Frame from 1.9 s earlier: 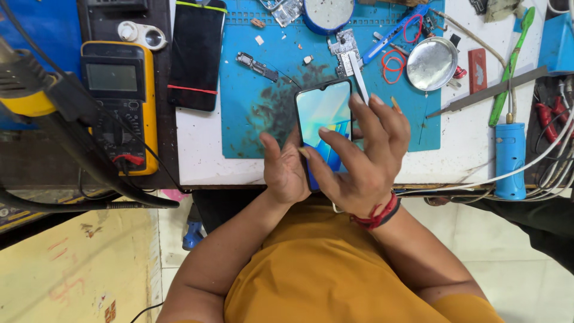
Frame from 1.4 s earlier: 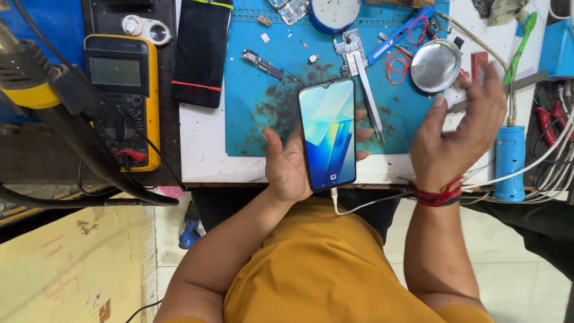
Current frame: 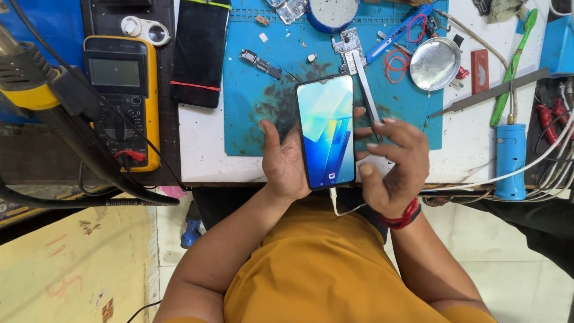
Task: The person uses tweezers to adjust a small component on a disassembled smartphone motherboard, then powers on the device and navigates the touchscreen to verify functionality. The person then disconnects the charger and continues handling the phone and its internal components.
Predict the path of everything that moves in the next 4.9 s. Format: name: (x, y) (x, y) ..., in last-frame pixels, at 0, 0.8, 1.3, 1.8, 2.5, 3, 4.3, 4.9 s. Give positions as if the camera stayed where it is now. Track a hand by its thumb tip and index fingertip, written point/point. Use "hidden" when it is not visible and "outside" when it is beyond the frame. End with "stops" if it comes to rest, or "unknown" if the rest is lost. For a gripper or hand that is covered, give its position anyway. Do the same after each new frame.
right hand: (362, 158)/(373, 146) (340, 179)/(340, 127) (361, 170)/(359, 127) (344, 159)/(356, 106) (363, 186)/(357, 154) (365, 182)/(357, 150) (359, 215)/(356, 187) (362, 204)/(354, 178)

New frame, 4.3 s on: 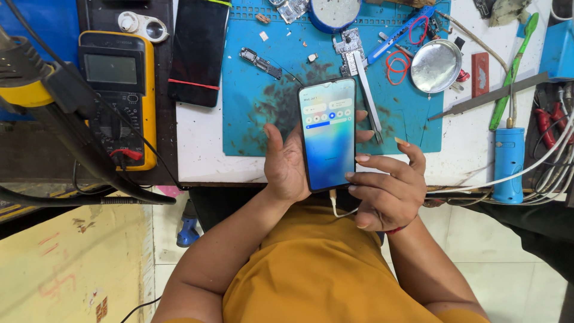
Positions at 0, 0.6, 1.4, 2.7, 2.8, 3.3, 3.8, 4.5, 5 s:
right hand: (358, 218)/(355, 190) (361, 208)/(353, 181) (356, 213)/(349, 182) (342, 212)/(358, 147) (343, 213)/(359, 149) (342, 212)/(361, 146) (336, 213)/(360, 145) (330, 225)/(345, 160) (331, 210)/(355, 140)

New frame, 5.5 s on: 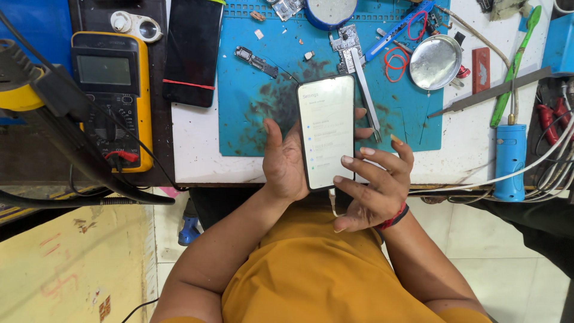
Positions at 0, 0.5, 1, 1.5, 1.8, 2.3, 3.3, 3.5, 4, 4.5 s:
right hand: (331, 228)/(337, 181) (326, 223)/(333, 178) (334, 221)/(338, 179) (343, 214)/(341, 175) (333, 216)/(335, 168) (327, 203)/(342, 128) (339, 205)/(345, 154) (338, 205)/(344, 155) (341, 203)/(344, 156) (343, 204)/(344, 157)

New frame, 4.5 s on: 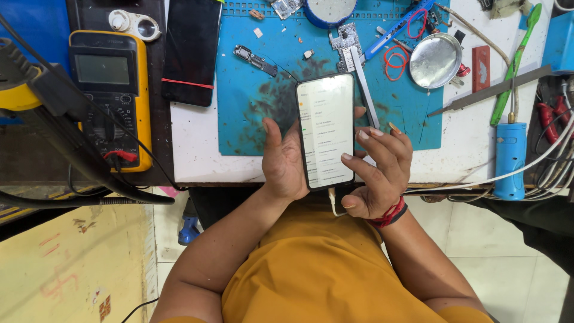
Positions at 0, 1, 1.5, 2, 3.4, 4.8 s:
smartphone with exposed battery: (326, 131) (326, 131) (327, 132) (326, 130) (354, 155) (357, 185)
white charging cable: (337, 214) (337, 214) (337, 214) (337, 214) (360, 212) (415, 143)
right hand: (344, 203)/(344, 156) (332, 202)/(338, 152) (313, 219)/(322, 157) (331, 205)/(332, 148) (377, 176)/(385, 162) (379, 190)/(379, 182)

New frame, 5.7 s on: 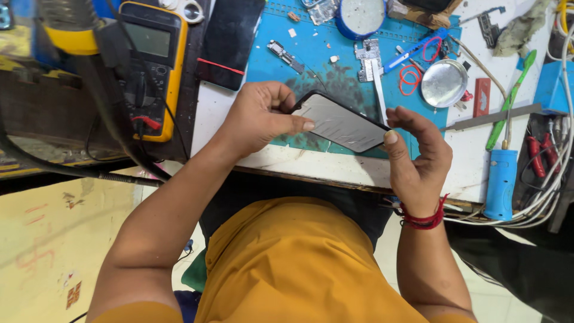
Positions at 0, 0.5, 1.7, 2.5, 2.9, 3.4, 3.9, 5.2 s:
right hand: (387, 134)/(399, 113) (326, 181)/(332, 178) (318, 181)/(324, 178) (316, 180)/(324, 177) (317, 179)/(324, 177) (382, 158)/(393, 146) (384, 141)/(390, 120) (349, 137)/(371, 105)

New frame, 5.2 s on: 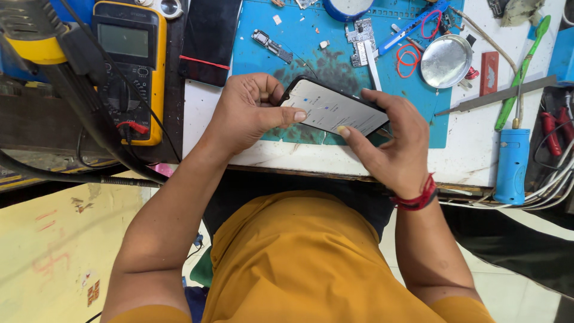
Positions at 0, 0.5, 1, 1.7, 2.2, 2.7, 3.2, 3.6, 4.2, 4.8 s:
smartphone with exposed battery: (336, 109) (337, 108) (337, 109) (337, 110) (337, 107) (339, 109) (338, 110) (336, 112) (338, 113) (328, 120)
white charging cable: (386, 134) (386, 134) (386, 134) (386, 134) (386, 134) (386, 134) (386, 134) (386, 134) (438, 195) (443, 195)
left hand: (300, 116)/(283, 106) (299, 116)/(281, 107) (300, 117)/(282, 107) (299, 116)/(281, 108) (299, 115)/(283, 106) (300, 115)/(286, 103) (299, 115)/(285, 102) (298, 118)/(284, 107) (279, 114)/(268, 98) (361, 170)/(362, 146)
right hand: (345, 128)/(366, 92) (383, 127)/(409, 107) (312, 176)/(317, 174) (310, 178)/(316, 175) (310, 176)/(316, 173) (310, 175)/(317, 172) (314, 176)/(320, 173) (352, 127)/(368, 92) (361, 139)/(359, 123) (379, 148)/(385, 133)

